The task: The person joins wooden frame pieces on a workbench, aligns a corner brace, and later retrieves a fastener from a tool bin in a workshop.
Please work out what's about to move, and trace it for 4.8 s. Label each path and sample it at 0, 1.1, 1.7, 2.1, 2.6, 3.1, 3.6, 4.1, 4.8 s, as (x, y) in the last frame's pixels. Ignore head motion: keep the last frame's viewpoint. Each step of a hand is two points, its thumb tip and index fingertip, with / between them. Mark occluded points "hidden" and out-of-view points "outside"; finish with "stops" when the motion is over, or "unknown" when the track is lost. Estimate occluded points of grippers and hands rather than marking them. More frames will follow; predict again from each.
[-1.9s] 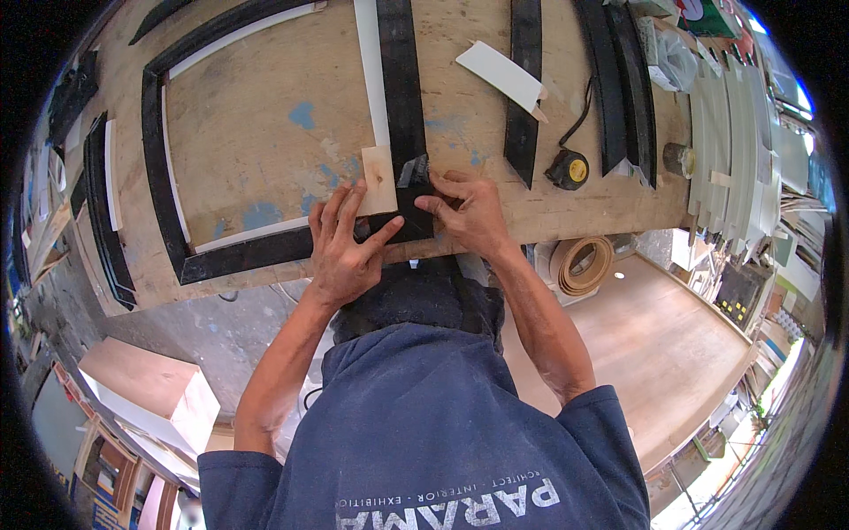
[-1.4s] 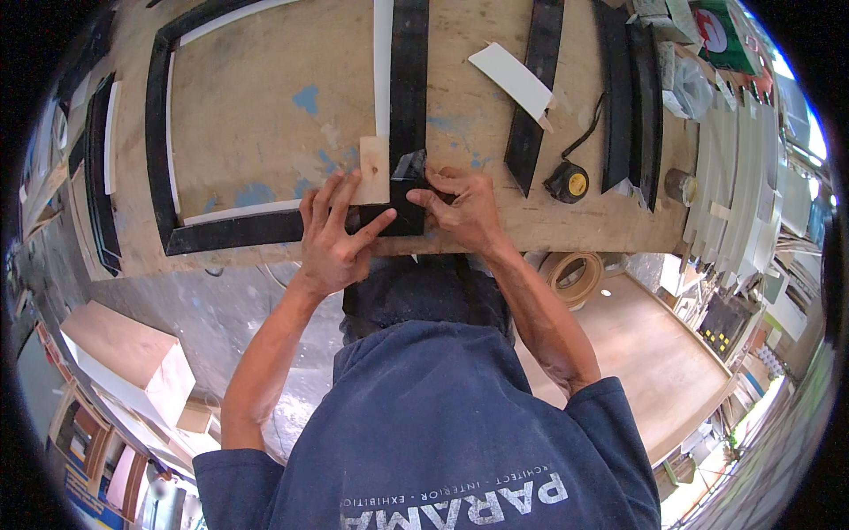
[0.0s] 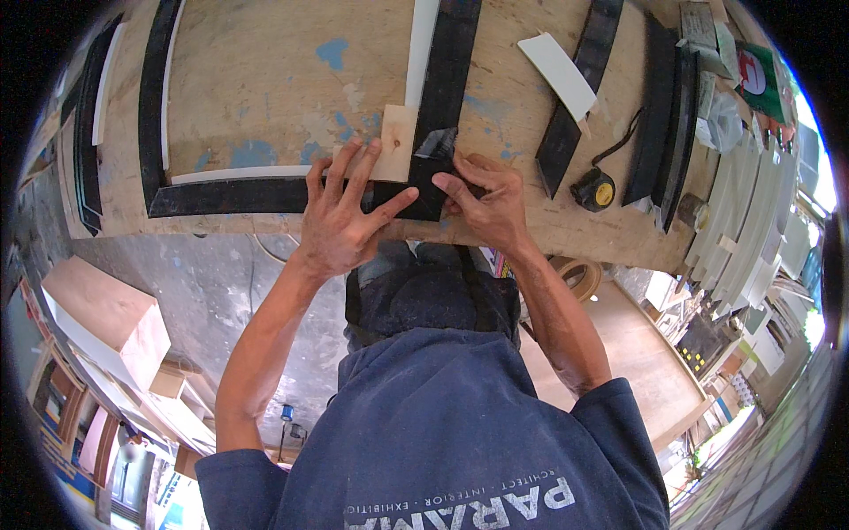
right hand: (438, 180)/(443, 166) (427, 203)/(438, 191) (435, 207)/(441, 189) (431, 212)/(436, 188) (432, 207)/(437, 193) (427, 205)/(433, 199) (423, 201)/(432, 176) (431, 202)/(440, 187) (426, 195)/(440, 189)

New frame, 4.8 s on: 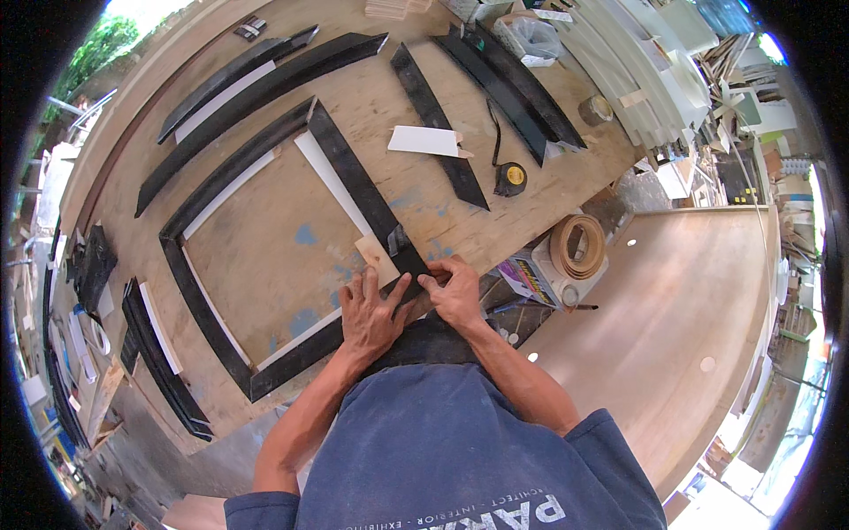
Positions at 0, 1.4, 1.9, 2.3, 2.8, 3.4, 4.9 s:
left hand: (408, 305)/(407, 275) (402, 310)/(407, 277) (399, 310)/(402, 279) (398, 308)/(401, 277) (397, 310)/(402, 277) (399, 313)/(395, 273) (380, 266)/(404, 234)
right hand: (422, 277)/(429, 267) (422, 281)/(435, 278) (418, 282)/(431, 282) (418, 280)/(430, 279) (439, 274)/(442, 277) (441, 276)/(444, 276) (440, 289)/(440, 282)

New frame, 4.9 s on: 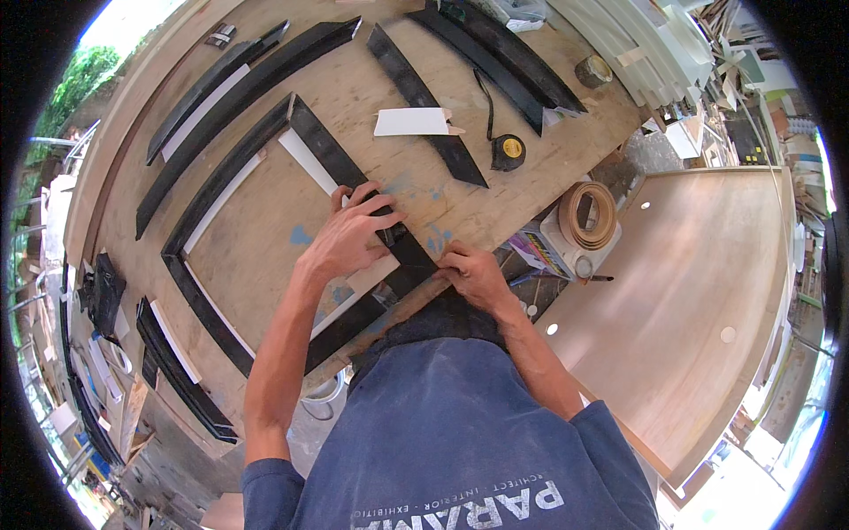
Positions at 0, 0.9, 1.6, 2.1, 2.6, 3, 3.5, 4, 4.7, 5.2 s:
L-shaped plywood corner brace: hidden hidden (378, 261) (361, 263) (319, 248) (300, 285) (344, 445) (340, 446) (301, 277) (301, 277)
left hand: (380, 257)/(401, 222) (381, 257)/(403, 225) (358, 292)/(349, 271) (338, 277)/(335, 266) (291, 267)/(287, 261) (247, 295)/(244, 288) (295, 444)/(285, 435) (292, 436)/(290, 426) (219, 288)/(213, 276) (309, 413)/(302, 408)
right hand: (445, 273)/(444, 267) (443, 274)/(445, 266) (485, 275)/(490, 274) (508, 290)/(510, 293) (516, 326)/(515, 328) (525, 343)/(523, 344) (540, 351)/(542, 353) (507, 380)/(498, 370) (507, 384)/(504, 377) (500, 384)/(503, 381)

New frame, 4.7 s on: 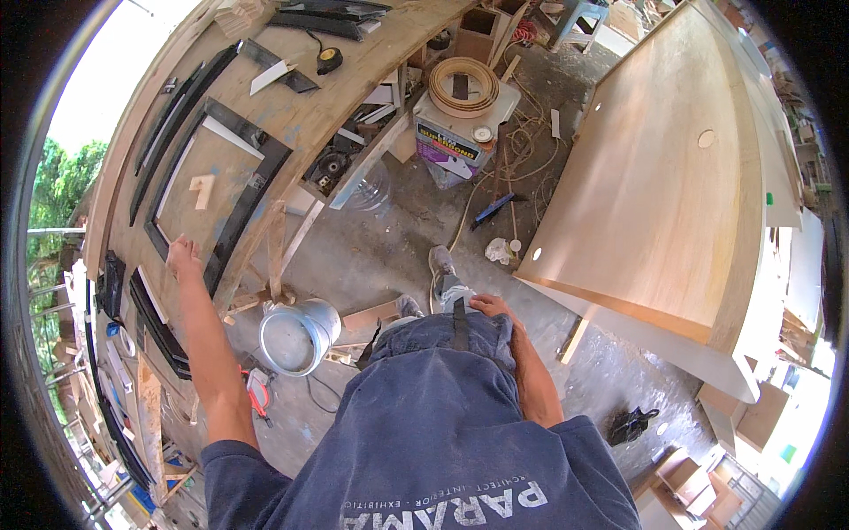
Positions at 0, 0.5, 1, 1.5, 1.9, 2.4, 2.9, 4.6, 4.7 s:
left hand: (180, 240)/(179, 236) (255, 347)/(250, 343) (436, 428)/(437, 428) (415, 398)/(415, 395) (437, 407)/(437, 403) (434, 457)/(433, 450) (382, 491)/(385, 486) (275, 515)/(281, 509) (275, 514)/(280, 509)
right hand: (469, 303)/(471, 300) (464, 306)/(471, 305) (475, 295)/(483, 289) (507, 313)/(505, 310) (485, 321)/(485, 318) (394, 386)/(394, 377) (356, 422)/(356, 412) (305, 512)/(310, 511) (309, 517)/(313, 516)

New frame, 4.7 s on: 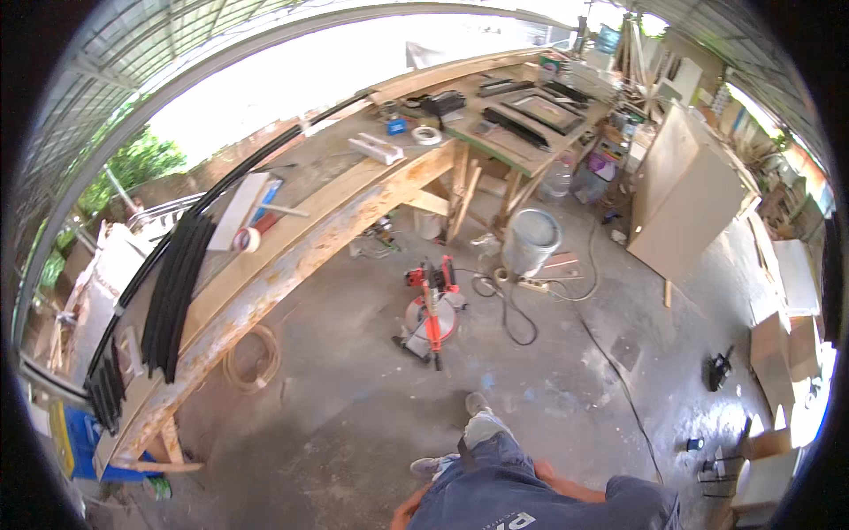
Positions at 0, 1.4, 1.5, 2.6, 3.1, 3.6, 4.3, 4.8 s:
thin dark tool bit: hidden hidden hidden hidden (730, 303) (762, 294) (775, 276) hidden
left hand: (433, 492)/(434, 490) (544, 365)/(534, 361) (555, 352)/(544, 351) (704, 296)/(703, 301) (728, 301)/(727, 303) (762, 291)/(761, 294) (776, 277)/(776, 279) (765, 266)/(765, 266)
right hand: (522, 458)/(523, 460) (603, 424)/(598, 425) (606, 423)/(601, 425) (708, 300)/(705, 303) (735, 305)/(731, 308) (754, 321)/(751, 317) (772, 305)/(771, 305) (767, 267)/(766, 268)

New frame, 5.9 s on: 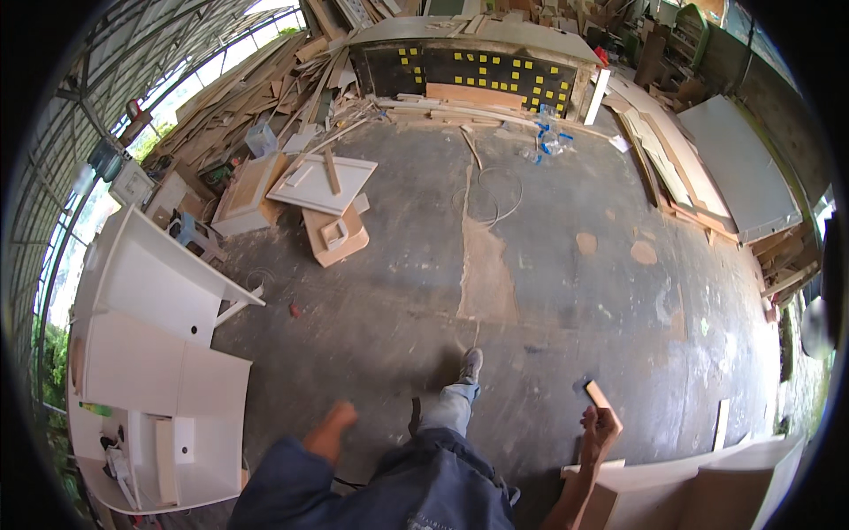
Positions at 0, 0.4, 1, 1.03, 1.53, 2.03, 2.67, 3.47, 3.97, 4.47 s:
left hand: (366, 414)/(364, 411) (457, 305)/(452, 306) (550, 220)/(545, 222) (542, 220)/(538, 222) (535, 187)/(533, 188) (606, 133)/(603, 136) (630, 105)/(629, 108) (649, 67)/(649, 70) (627, 54)/(628, 56) (610, 34)/(611, 36)
right hand: (598, 413)/(593, 419) (581, 420)/(581, 424) (611, 313)/(609, 320) (616, 302)/(614, 310) (643, 219)/(641, 225) (640, 217)/(638, 220) (676, 137)/(674, 142) (657, 138)/(658, 142) (646, 82)/(645, 83) (633, 89)/(633, 91)

